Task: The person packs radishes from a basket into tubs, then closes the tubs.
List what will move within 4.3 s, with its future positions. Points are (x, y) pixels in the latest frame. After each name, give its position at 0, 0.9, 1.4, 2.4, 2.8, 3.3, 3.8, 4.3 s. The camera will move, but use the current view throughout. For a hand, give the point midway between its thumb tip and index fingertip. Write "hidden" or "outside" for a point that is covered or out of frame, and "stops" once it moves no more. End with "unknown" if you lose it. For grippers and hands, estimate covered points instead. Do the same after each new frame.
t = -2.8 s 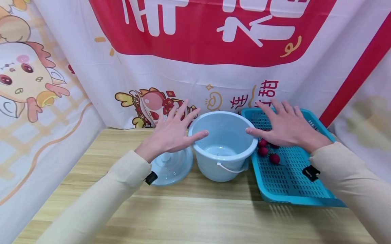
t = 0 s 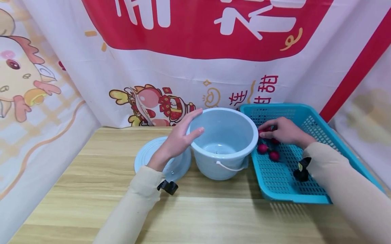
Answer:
red radish: (261, 134) (233, 108) (223, 120) (225, 124) (225, 124) (225, 124) (221, 150) (221, 150)
right hand: (255, 132) (230, 106) (220, 119) (221, 122) (221, 123) (221, 123) (222, 122) (236, 109)

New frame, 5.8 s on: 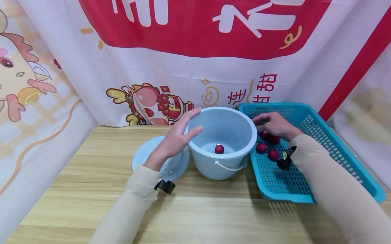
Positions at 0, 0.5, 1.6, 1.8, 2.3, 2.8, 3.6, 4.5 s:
red radish: hidden hidden hidden hidden (247, 105) (237, 105) (225, 118) (224, 122)
right hand: (249, 125) (250, 129) (249, 125) (247, 118) (245, 102) (235, 103) (223, 118) (221, 122)

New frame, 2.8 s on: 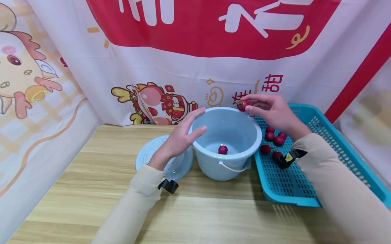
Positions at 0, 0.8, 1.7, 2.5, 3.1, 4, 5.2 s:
red radish: (243, 106) (230, 118) (228, 122) (214, 149) stops
right hand: (240, 103) (227, 118) (225, 122) (226, 122) (227, 122) (234, 114) (281, 113)

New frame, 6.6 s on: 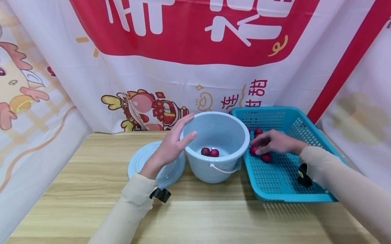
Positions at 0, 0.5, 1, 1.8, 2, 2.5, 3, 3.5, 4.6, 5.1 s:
red radish: (255, 150) (255, 144) (255, 135) (244, 111) (238, 112) (222, 121) (215, 126) stops
right hand: (249, 147) (249, 143) (251, 132) (242, 107) (234, 109) (217, 118) (211, 124) stops

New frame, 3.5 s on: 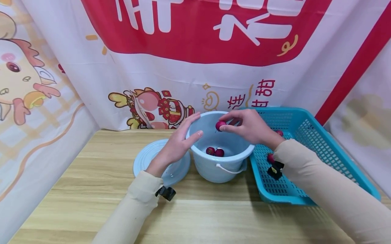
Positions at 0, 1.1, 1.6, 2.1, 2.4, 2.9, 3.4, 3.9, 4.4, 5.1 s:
right hand: (217, 125) (217, 125) (217, 125) (217, 125) (217, 125) (223, 120) (243, 110) (263, 112) (273, 120) (272, 138)

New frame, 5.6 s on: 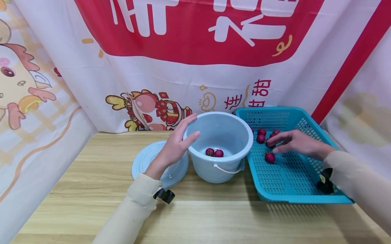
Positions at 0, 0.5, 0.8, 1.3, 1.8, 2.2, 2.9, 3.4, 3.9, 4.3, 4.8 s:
red radish: (270, 158) (269, 158) (269, 159) (271, 149) (274, 137) (274, 122) (267, 107) (250, 108) (234, 114) (225, 121) (222, 126)
right hand: (266, 146) (265, 151) (264, 156) (267, 147) (270, 135) (270, 119) (265, 104) (248, 104) (231, 109) (222, 117) (219, 124)

